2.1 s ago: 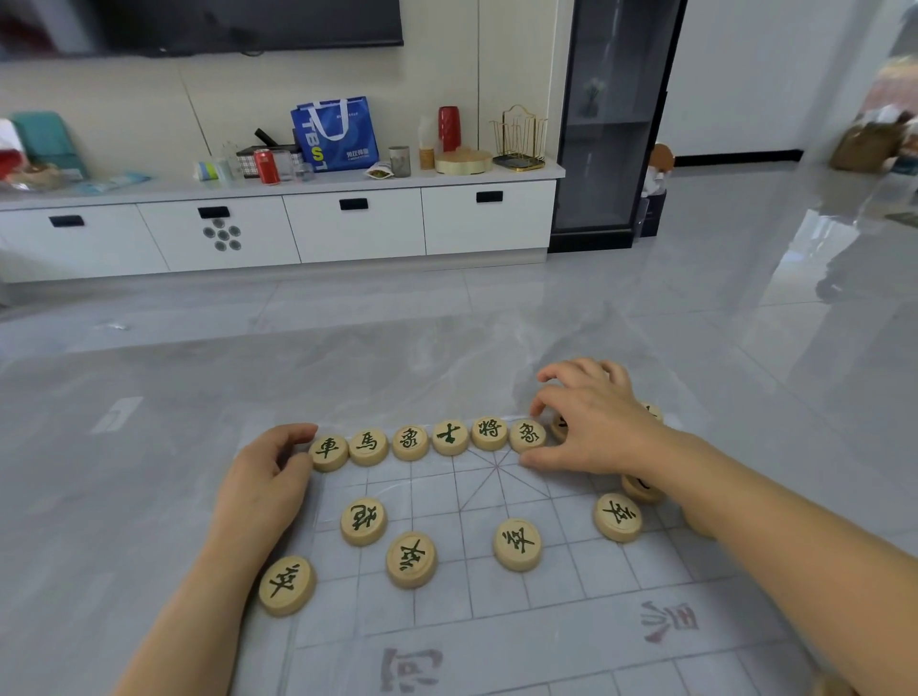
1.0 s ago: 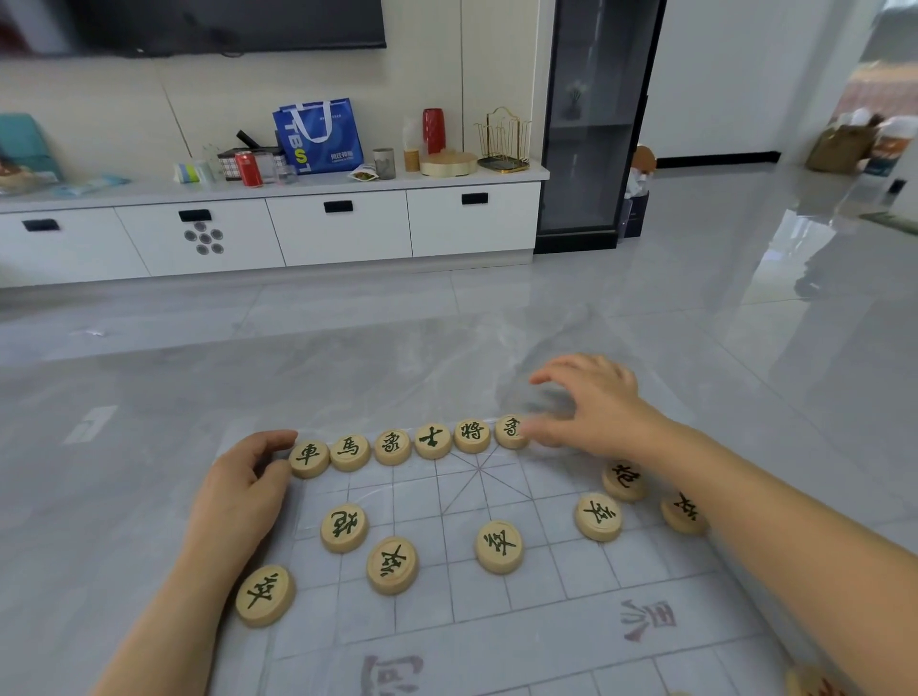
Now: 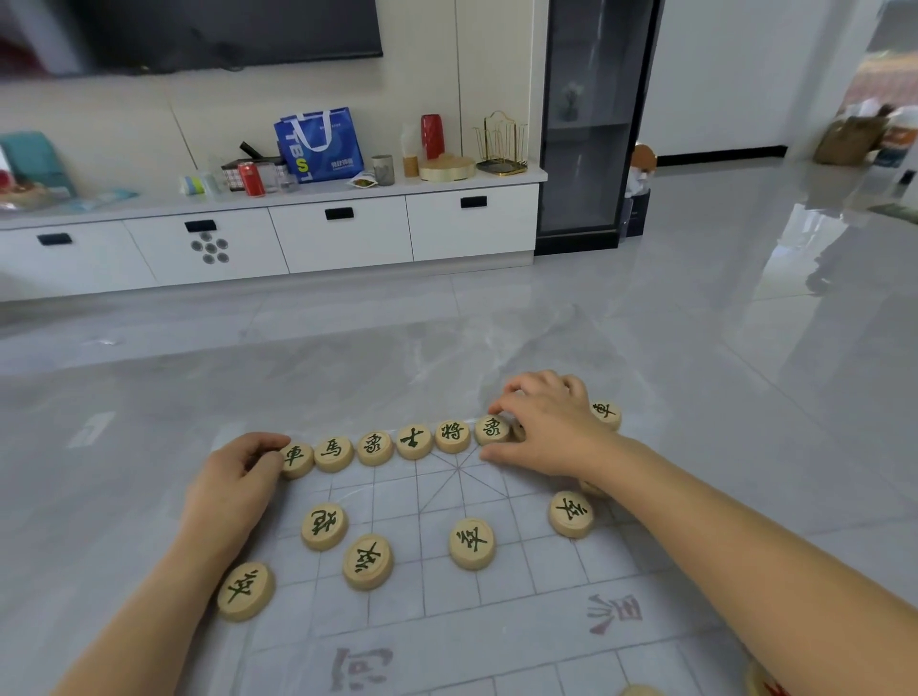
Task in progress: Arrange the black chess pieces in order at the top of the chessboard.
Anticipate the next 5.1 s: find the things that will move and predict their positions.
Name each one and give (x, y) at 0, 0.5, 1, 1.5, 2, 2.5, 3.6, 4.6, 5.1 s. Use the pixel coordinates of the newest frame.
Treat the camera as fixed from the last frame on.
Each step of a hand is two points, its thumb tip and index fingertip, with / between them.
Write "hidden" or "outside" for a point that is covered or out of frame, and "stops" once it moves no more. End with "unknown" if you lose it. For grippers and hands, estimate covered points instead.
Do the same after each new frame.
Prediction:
black elephant chess piece: (493, 429) (529, 421) (498, 410) (528, 423) stops
black advisor chess piece: (515, 428) (500, 430) (484, 432) stops
right hand: (476, 444)/(484, 405) (515, 438)/(515, 406) (483, 428)/(483, 393) (517, 442)/(510, 396) (494, 442)/(475, 399) (480, 447)/(486, 406) (486, 441)/(484, 412) (567, 443)/(574, 388) (561, 434)/(552, 395)

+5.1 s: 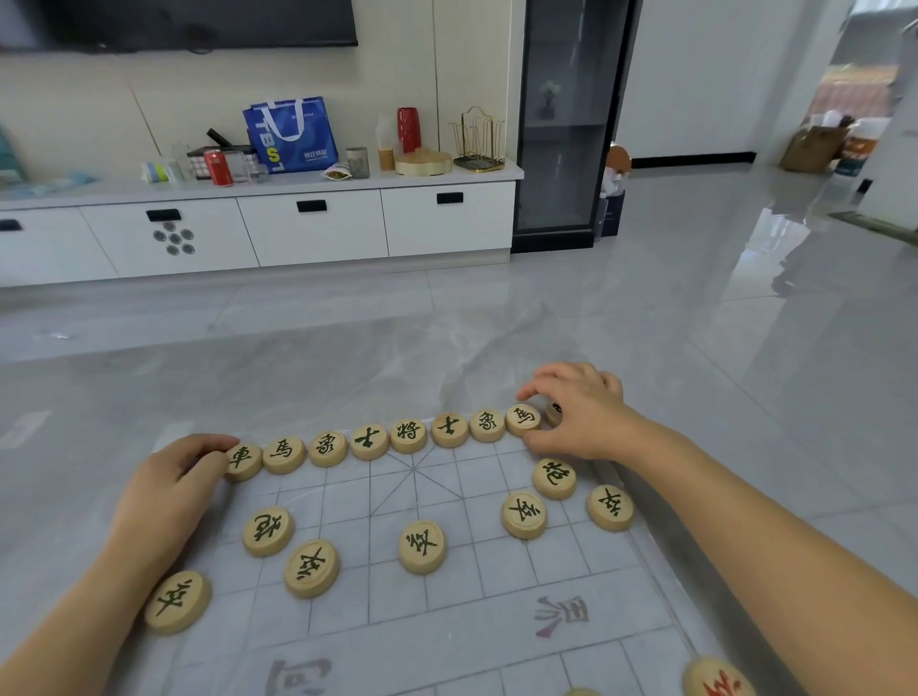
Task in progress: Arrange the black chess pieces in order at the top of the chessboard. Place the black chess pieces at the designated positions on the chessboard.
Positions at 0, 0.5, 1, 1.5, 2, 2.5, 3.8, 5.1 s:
left hand: (222, 458)/(246, 442) (222, 456)/(248, 441) (220, 455)/(246, 445) (222, 455)/(247, 445) (223, 455)/(248, 444) (221, 457)/(249, 443) (220, 456)/(245, 437) (206, 468)/(210, 452)
right hand: (521, 433)/(514, 394) (542, 430)/(543, 378) (554, 419)/(572, 401) (557, 418)/(565, 398) (521, 428)/(519, 399) (479, 435)/(478, 410) (596, 384)/(578, 380) (566, 424)/(582, 392)

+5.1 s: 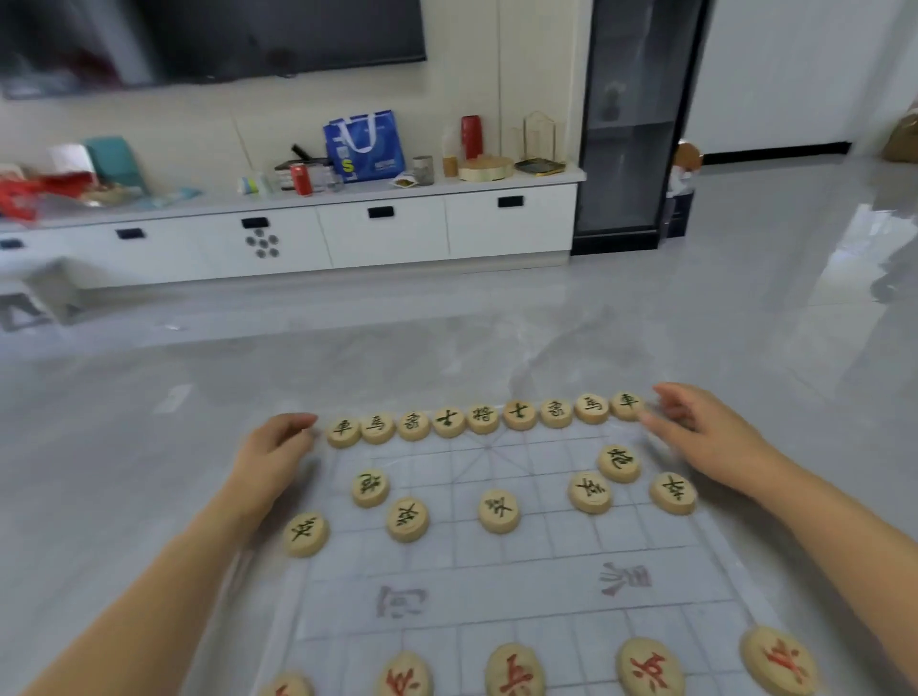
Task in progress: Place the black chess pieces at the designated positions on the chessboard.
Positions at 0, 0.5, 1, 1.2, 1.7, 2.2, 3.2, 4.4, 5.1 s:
left hand: (317, 435)/(318, 423) (324, 554)/(297, 492) (332, 531)/(307, 515) (336, 533)/(307, 504) (319, 532)/(309, 498) (318, 529)/(308, 496) (324, 531)/(307, 502) (324, 529)/(307, 500) (328, 538)/(301, 492)

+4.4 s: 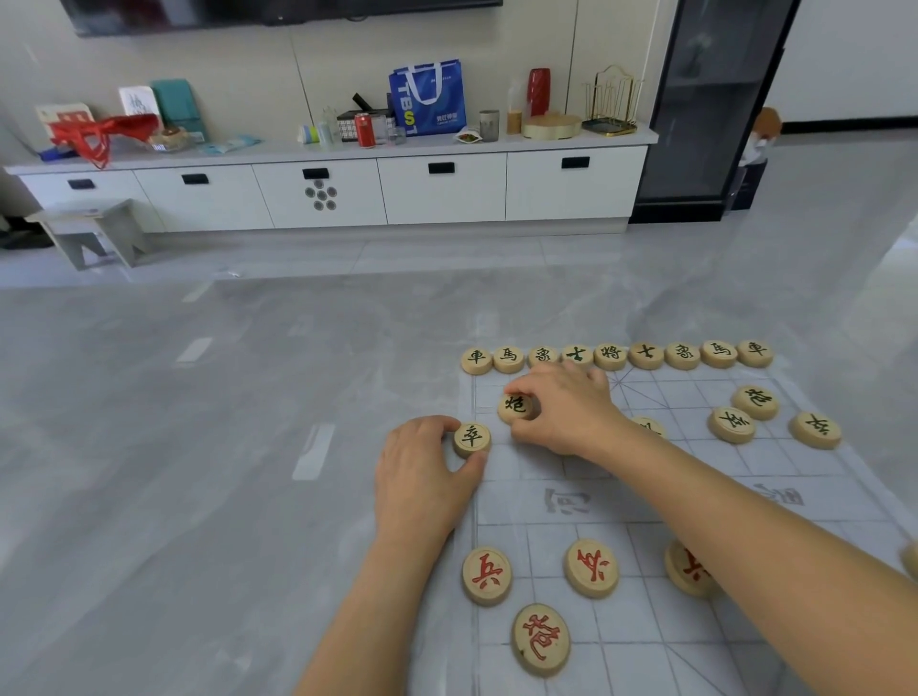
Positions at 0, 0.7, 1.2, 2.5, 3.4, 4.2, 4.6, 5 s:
left hand: (480, 440)/(457, 416) (483, 449)/(450, 409) (519, 443)/(499, 409) (655, 428)/(620, 406) (750, 436)/(695, 406) (747, 436)/(708, 422) (750, 438)/(706, 419) (748, 446)/(699, 427)
right hand: (509, 412)/(499, 385) (517, 409)/(511, 364) (864, 460)/(853, 417) (883, 436)/(861, 400) (854, 465)/(846, 428) (851, 468)/(840, 426) (849, 461)/(839, 423) (816, 442)/(800, 406)

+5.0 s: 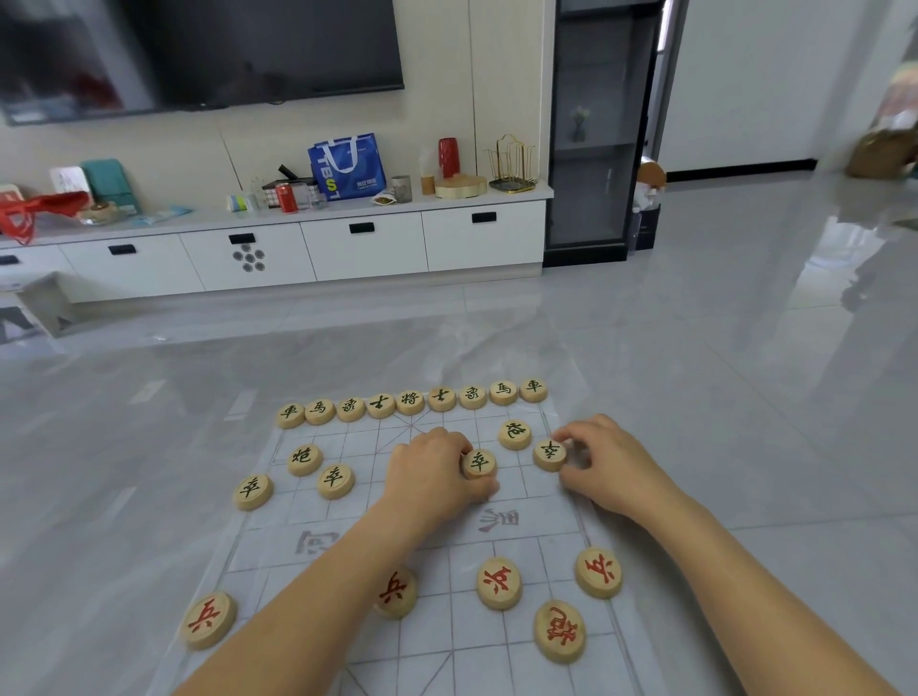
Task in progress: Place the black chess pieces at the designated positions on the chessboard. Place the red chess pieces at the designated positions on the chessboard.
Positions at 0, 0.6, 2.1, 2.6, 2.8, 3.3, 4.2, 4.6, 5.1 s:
red soldier chess piece: (396, 591) (396, 591) (396, 591) (396, 591) (396, 591) (396, 591) (396, 591) (396, 591) (369, 588)
left hand: (498, 474)/(469, 460) (497, 472)/(468, 457) (492, 466)/(467, 454) (267, 451)/(257, 435) (165, 480)/(167, 475) (176, 479)/(184, 469) (186, 479)/(191, 474) (192, 536)/(208, 526) (193, 626)/(202, 555)
right hand: (553, 465)/(551, 434) (538, 468)/(540, 427) (547, 469)/(552, 441) (514, 438)/(535, 414) (492, 438)/(524, 425) (508, 434)/(500, 405) (520, 447)/(523, 405) (404, 571)/(417, 505) (190, 690)/(244, 597)

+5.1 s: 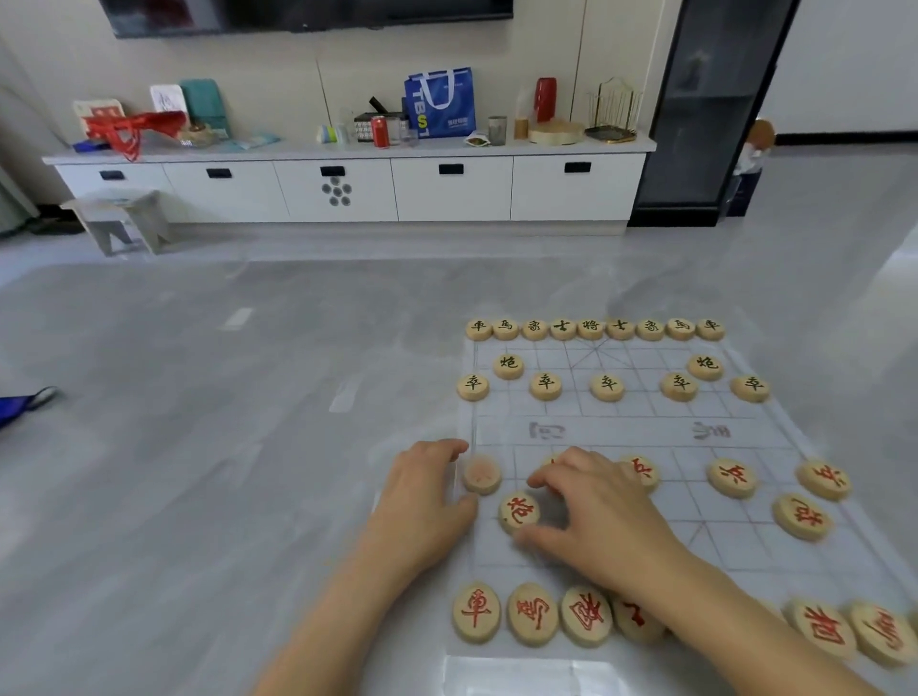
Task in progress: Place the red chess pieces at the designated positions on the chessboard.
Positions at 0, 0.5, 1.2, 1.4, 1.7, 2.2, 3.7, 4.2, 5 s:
left hand: (472, 479)/(462, 428) (495, 474)/(480, 435) (490, 474)/(478, 434) (488, 475)/(478, 437) (486, 478)/(475, 434) (476, 495)/(460, 426) (617, 483)/(605, 432) (733, 492)/(707, 428) (749, 490)/(714, 455)
right hand: (505, 518)/(516, 461) (556, 473)/(559, 426) (554, 472)/(553, 436) (546, 477)/(554, 450) (547, 481)/(553, 440) (507, 530)/(520, 484) (745, 471)/(731, 435) (830, 438)/(824, 428) (857, 468)/(834, 436)

